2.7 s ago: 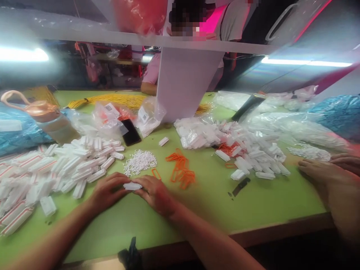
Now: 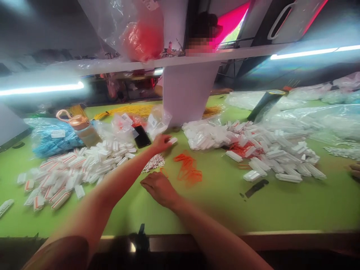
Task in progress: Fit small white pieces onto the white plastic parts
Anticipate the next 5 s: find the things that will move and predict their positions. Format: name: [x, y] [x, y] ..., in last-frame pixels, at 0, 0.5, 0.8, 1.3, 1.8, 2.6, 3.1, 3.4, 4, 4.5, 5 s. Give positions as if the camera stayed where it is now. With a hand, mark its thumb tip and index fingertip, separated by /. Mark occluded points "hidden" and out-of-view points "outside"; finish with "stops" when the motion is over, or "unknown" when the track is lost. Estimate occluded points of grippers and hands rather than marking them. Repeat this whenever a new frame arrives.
white plastic part: [162, 155] [148, 170] [147, 174] [146, 175] [143, 188] [141, 179] stops
orange plastic loop: [164, 172] [164, 172] [164, 172] [164, 172] [164, 172] [176, 168] hidden hidden hidden hidden hidden
right hand: [142, 183]/[141, 184] [149, 171]/[148, 163] [146, 174]/[146, 172] [145, 177]/[146, 168] [142, 182]/[141, 174] [175, 167]/[178, 171] [164, 166]/[164, 169] [167, 166]/[167, 169] [148, 172]/[151, 175] [145, 175]/[146, 177] [152, 169]/[149, 169]

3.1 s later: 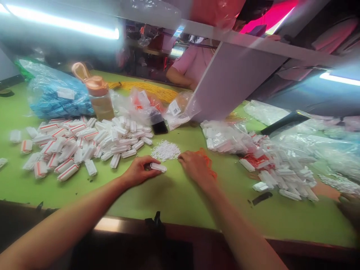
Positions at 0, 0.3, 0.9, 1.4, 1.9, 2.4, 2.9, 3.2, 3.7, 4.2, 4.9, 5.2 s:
right hand: [181, 159]/[179, 161] [183, 159]/[182, 161] [170, 163]/[171, 165] [166, 165]/[166, 167] [175, 160]/[170, 159] [176, 159]/[177, 161] [169, 166]/[169, 169] [167, 167]/[167, 169] [166, 170]/[162, 167] [170, 160]/[170, 161] [169, 160]/[168, 162] [167, 165]/[166, 167]

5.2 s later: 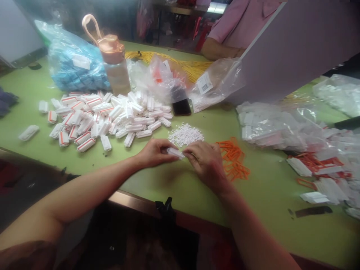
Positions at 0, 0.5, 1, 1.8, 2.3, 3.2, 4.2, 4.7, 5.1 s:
right hand: [185, 151]/[184, 153] [183, 155]/[179, 153] [184, 147]/[184, 148] [184, 146]/[183, 148] [185, 147]/[184, 149] [187, 153]/[186, 154] [192, 151]/[185, 147] [200, 147]/[200, 148] [199, 148]/[198, 151]

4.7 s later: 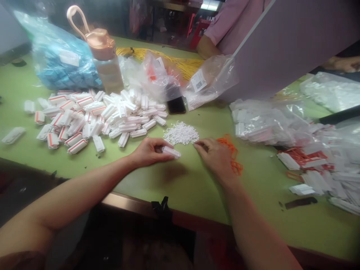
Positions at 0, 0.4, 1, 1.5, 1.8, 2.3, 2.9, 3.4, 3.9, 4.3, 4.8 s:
right hand: [195, 145]/[195, 146] [193, 146]/[192, 149] [176, 151]/[176, 153] [176, 151]/[175, 154] [197, 140]/[196, 142] [196, 143]/[194, 145] [188, 147]/[188, 149] [175, 150]/[176, 153] [177, 153]/[172, 150] [174, 156]/[169, 150] [201, 141]/[200, 143]

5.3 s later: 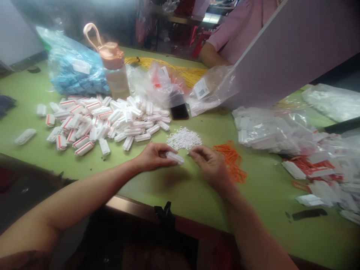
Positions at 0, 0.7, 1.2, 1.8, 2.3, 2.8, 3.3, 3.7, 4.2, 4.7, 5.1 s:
right hand: [190, 151]/[190, 153] [178, 157]/[175, 156] [206, 144]/[205, 145] [190, 152]/[190, 153] [177, 156]/[177, 157] [197, 148]/[192, 147] [199, 148]/[198, 150] [192, 149]/[190, 153] [178, 154]/[176, 156] [175, 157]/[171, 156] [176, 155]/[173, 155]

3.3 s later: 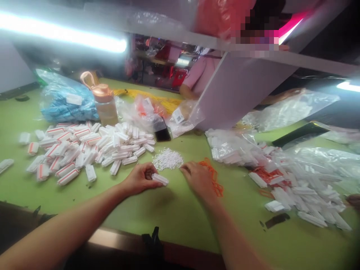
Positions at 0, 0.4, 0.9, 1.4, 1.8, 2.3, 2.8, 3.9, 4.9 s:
white plastic part: [160, 179] [160, 180] [159, 177] [155, 177] [158, 178] [154, 177] [160, 178] [160, 175] [157, 172]
left hand: [164, 185]/[156, 176] [164, 185]/[156, 176] [163, 185]/[157, 176] [163, 184]/[158, 172] [163, 186]/[158, 173] [161, 183]/[158, 171] [162, 184]/[160, 173] [162, 181]/[159, 173] [160, 176]/[155, 170]
right hand: [181, 166]/[182, 169] [175, 168]/[174, 172] [162, 174]/[161, 176] [160, 177]/[157, 176] [161, 175]/[159, 176] [160, 180]/[155, 175] [173, 172]/[168, 166] [171, 170]/[172, 174] [174, 170]/[168, 166]

